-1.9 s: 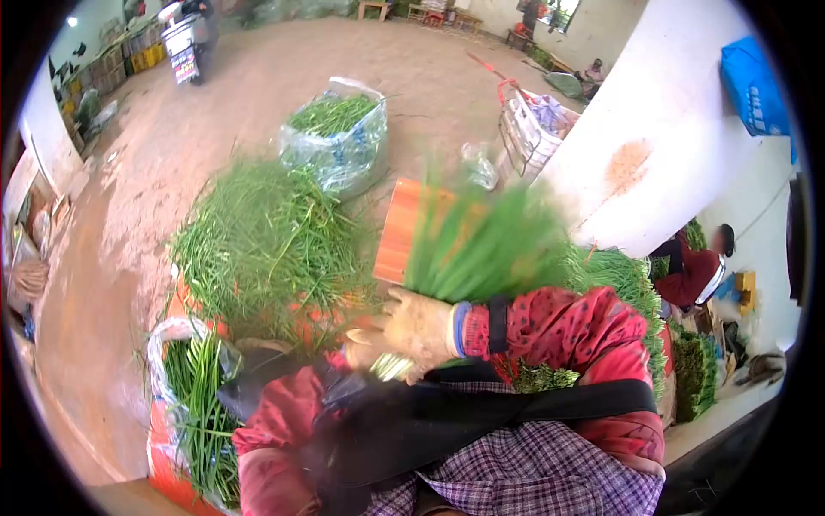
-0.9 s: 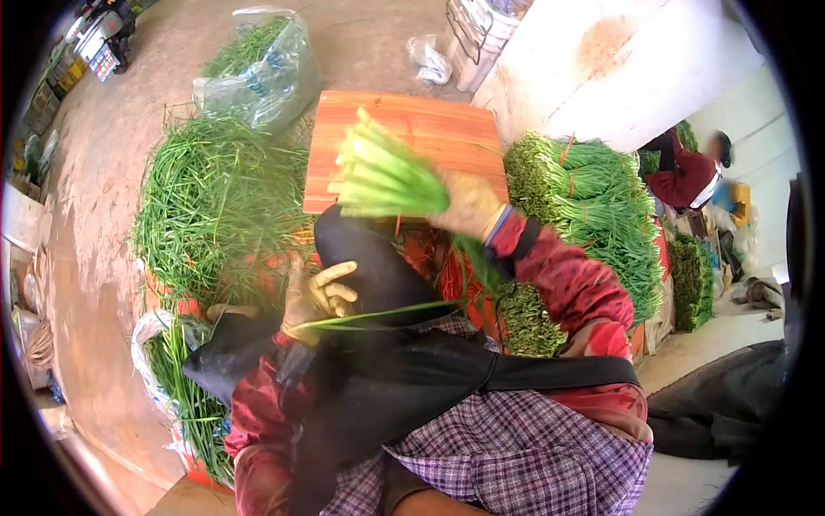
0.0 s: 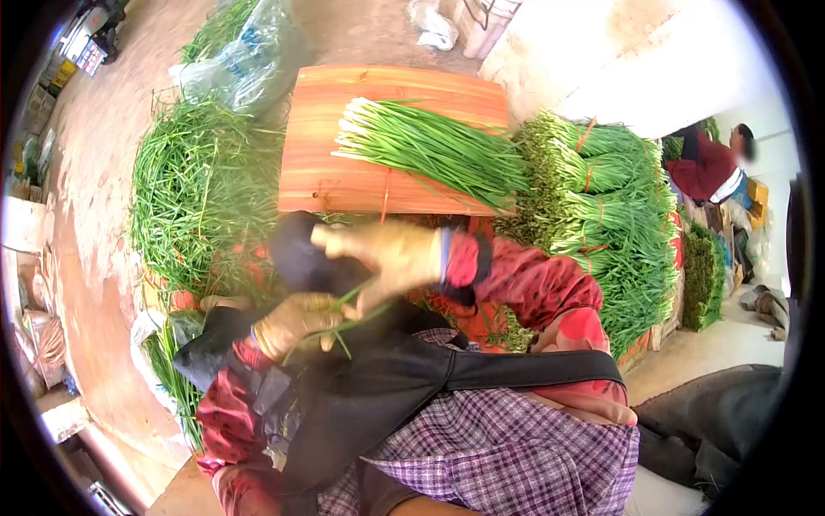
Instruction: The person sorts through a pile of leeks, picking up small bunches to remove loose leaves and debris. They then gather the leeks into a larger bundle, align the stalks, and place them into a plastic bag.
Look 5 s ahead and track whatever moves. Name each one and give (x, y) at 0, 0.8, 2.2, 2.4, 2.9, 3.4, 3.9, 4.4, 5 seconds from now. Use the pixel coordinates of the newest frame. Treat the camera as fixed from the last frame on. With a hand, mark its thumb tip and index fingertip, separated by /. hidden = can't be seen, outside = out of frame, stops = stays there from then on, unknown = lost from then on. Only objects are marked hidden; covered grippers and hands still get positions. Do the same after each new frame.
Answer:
large leafy bunch of leeks: hidden hidden (183, 388) (187, 383) (174, 400) (172, 395) (172, 397) (176, 391) (181, 368)
clear plastic bag of whole leeks: (170, 368) (170, 368) (171, 400) stops
left hand: (343, 314)/(355, 312) (198, 375)/(210, 359) (187, 365)/(165, 372) (187, 363)/(172, 366) (171, 390)/(165, 384) (173, 387)/(166, 380) (171, 389)/(167, 384) (175, 375)/(165, 378) (159, 354)/(157, 349)
right hand: (365, 296)/(328, 234) (376, 129)/(387, 110) (175, 346)/(180, 345) (182, 337)/(185, 338) (182, 339)/(196, 341) (156, 371)/(159, 367) (157, 354)/(156, 346) (146, 373)/(145, 357) (159, 343)/(156, 337)

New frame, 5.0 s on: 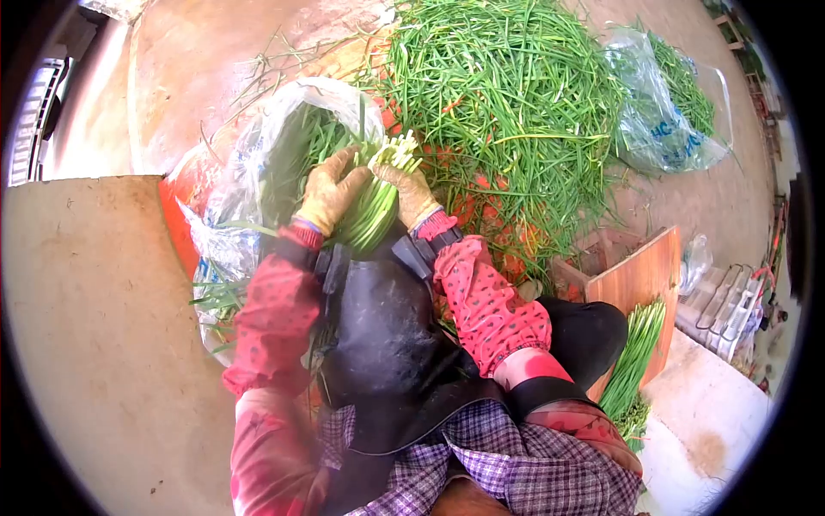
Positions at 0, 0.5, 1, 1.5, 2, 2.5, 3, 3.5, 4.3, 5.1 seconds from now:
large leafy bunch of leeks: (358, 222) (365, 228) (345, 243) (341, 243) (359, 239) (366, 241) (342, 235) (335, 223) (595, 164) (486, 349)
clear plastic bag of whole leeks: (268, 200) (268, 200) (268, 200) (268, 200) (268, 200) (262, 211) (243, 261) (255, 242) (271, 231) (271, 231)
left hand: (355, 168)/(353, 151) (365, 182)/(364, 177) (351, 269)/(348, 241) (358, 261)/(357, 248) (372, 197)/(368, 195) (285, 235)/(296, 235) (245, 338)/(240, 332) (287, 322)/(282, 312) (380, 427)/(371, 385) (493, 366)/(527, 332)
right hand: (380, 169)/(379, 151) (369, 178)/(373, 151) (386, 160)/(386, 151) (383, 156)/(389, 146) (369, 176)/(369, 157) (442, 135)/(425, 116) (420, 97)/(412, 86) (419, 78)/(415, 69) unknown

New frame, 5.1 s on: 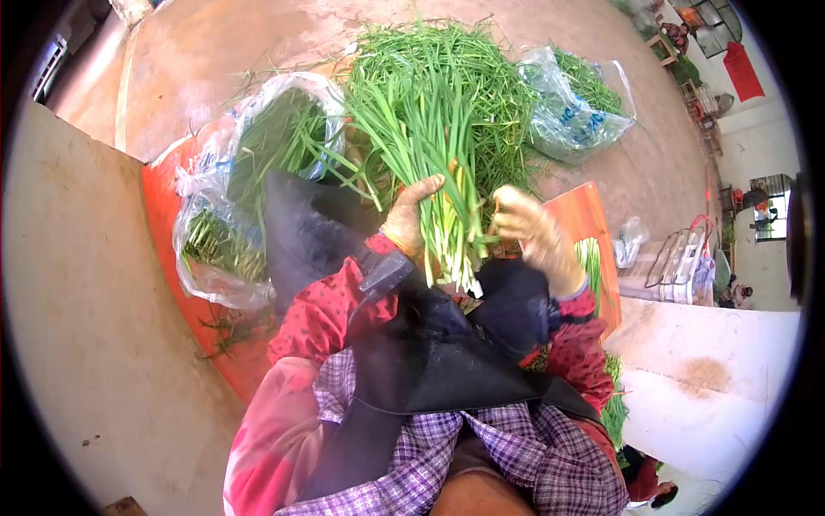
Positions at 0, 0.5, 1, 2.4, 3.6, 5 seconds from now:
large leafy bunch of leeks: (432, 174) (444, 178) (411, 150) (405, 160) (370, 241) (322, 237)
left hand: (438, 177)/(458, 166) (449, 202)/(470, 191) (393, 162)/(418, 165) (422, 199)/(421, 195) (371, 257)/(389, 261) (291, 303)/(294, 287)
right hand: (522, 221)/(503, 189) (394, 182)/(382, 184) (419, 235)/(421, 227) (429, 176)/(441, 158) (417, 276)/(401, 228) (423, 177)/(419, 173)

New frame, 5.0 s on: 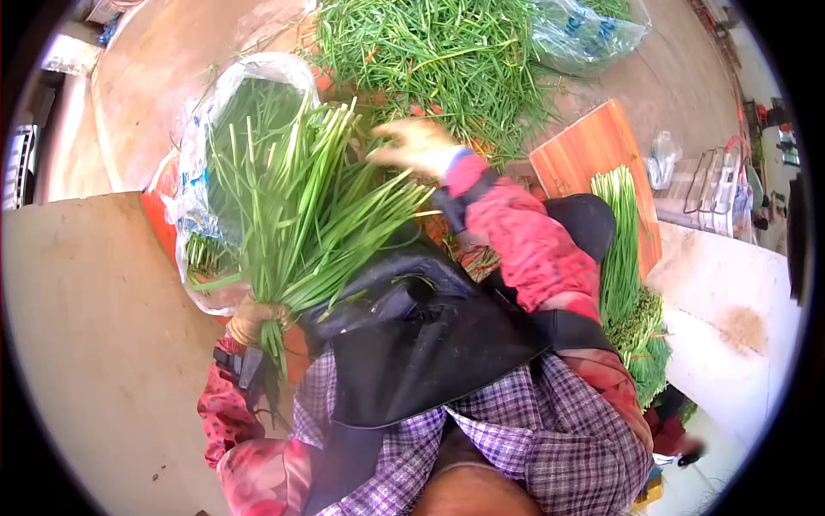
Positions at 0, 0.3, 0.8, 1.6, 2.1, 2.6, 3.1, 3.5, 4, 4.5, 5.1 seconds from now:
large leafy bunch of leeks: (303, 232) (301, 221) (314, 230) (321, 231) (320, 238) (328, 233) (330, 232) (329, 235) (330, 235) (332, 236) (356, 235)
left hand: (285, 312)/(288, 291) (281, 317)/(283, 295) (288, 321)/(291, 295) (292, 323)/(296, 292) (292, 323)/(297, 292) (293, 320)/(297, 300) (285, 321)/(290, 301) (297, 336)/(301, 306) (297, 337)/(301, 319) (302, 339)/(306, 318) (307, 329)/(311, 314)
right hand: (398, 138)/(395, 132) (422, 123)/(425, 125) (421, 117)/(423, 121) (345, 181)/(338, 172) (353, 185)/(359, 177) (390, 120)/(398, 125) (393, 137)/(397, 137) (394, 146)/(393, 148) (432, 138)/(425, 146) (418, 161)/(414, 170) (749, 234)/(747, 237)

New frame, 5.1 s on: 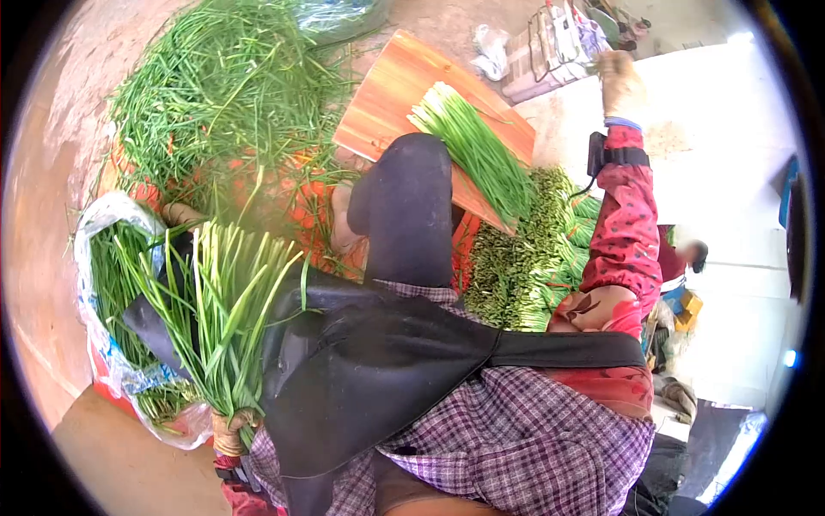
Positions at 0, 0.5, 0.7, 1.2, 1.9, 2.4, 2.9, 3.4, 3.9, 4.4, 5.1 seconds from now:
large leafy bunch of leeks: (229, 316) (227, 319) (222, 315) (218, 331) (212, 336) (198, 326) (140, 253) (200, 327) (198, 321) (198, 318) (203, 315)
left hand: (248, 415)/(243, 401) (247, 413)/(242, 400) (247, 410)/(243, 397) (246, 418)/(238, 398) (248, 418)/(240, 405) (213, 407)/(203, 381) (137, 358)/(122, 316) (221, 413)/(195, 376) (221, 412)/(197, 376) (212, 406)/(199, 371) (202, 400)/(201, 367)
right hand: (599, 55)/(598, 60) (416, 93)/(418, 87) (318, 151)/(312, 138) (235, 176)/(237, 171) (217, 291)/(236, 291) (255, 159)/(268, 158) (220, 214)/(214, 234) (231, 167)/(226, 181) (267, 161)/(260, 168) (216, 209)/(214, 218) (163, 220)/(168, 201)

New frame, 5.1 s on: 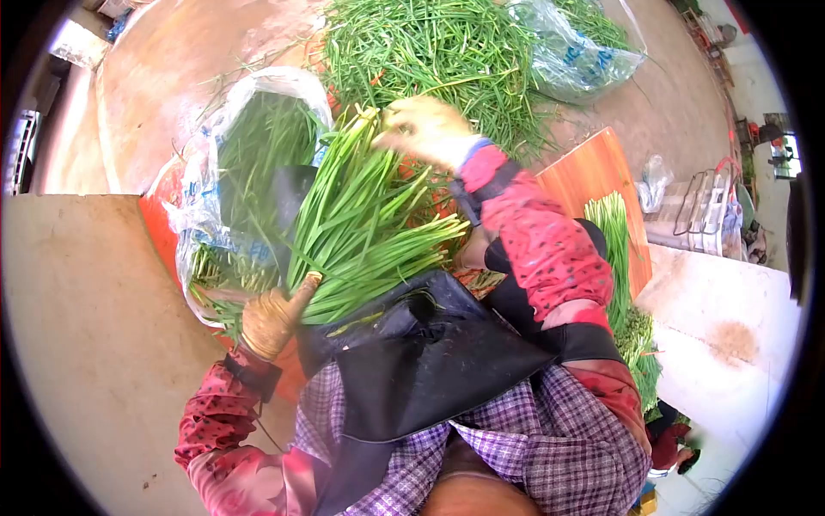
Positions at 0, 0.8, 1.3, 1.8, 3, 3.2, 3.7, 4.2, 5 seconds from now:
large leafy bunch of leeks: (355, 239) (356, 223) (348, 234) (333, 241) (342, 237) (342, 238) (331, 243) (316, 241) (324, 238)
left hand: (284, 302)/(317, 278) (287, 300)/(318, 278) (284, 311)/(300, 270) (291, 324)/(287, 287) (277, 318)/(292, 281) (287, 318)/(293, 281) (300, 330)/(294, 293) (302, 335)/(292, 293) (283, 322)/(293, 283)
right hand: (391, 141)/(400, 130) (371, 106)/(360, 111) (356, 124)/(354, 127) (359, 128)/(351, 128) (316, 139)/(319, 122) (379, 83)/(370, 93) (446, 155)/(437, 161) (465, 197)/(463, 198) (330, 136)/(351, 149)

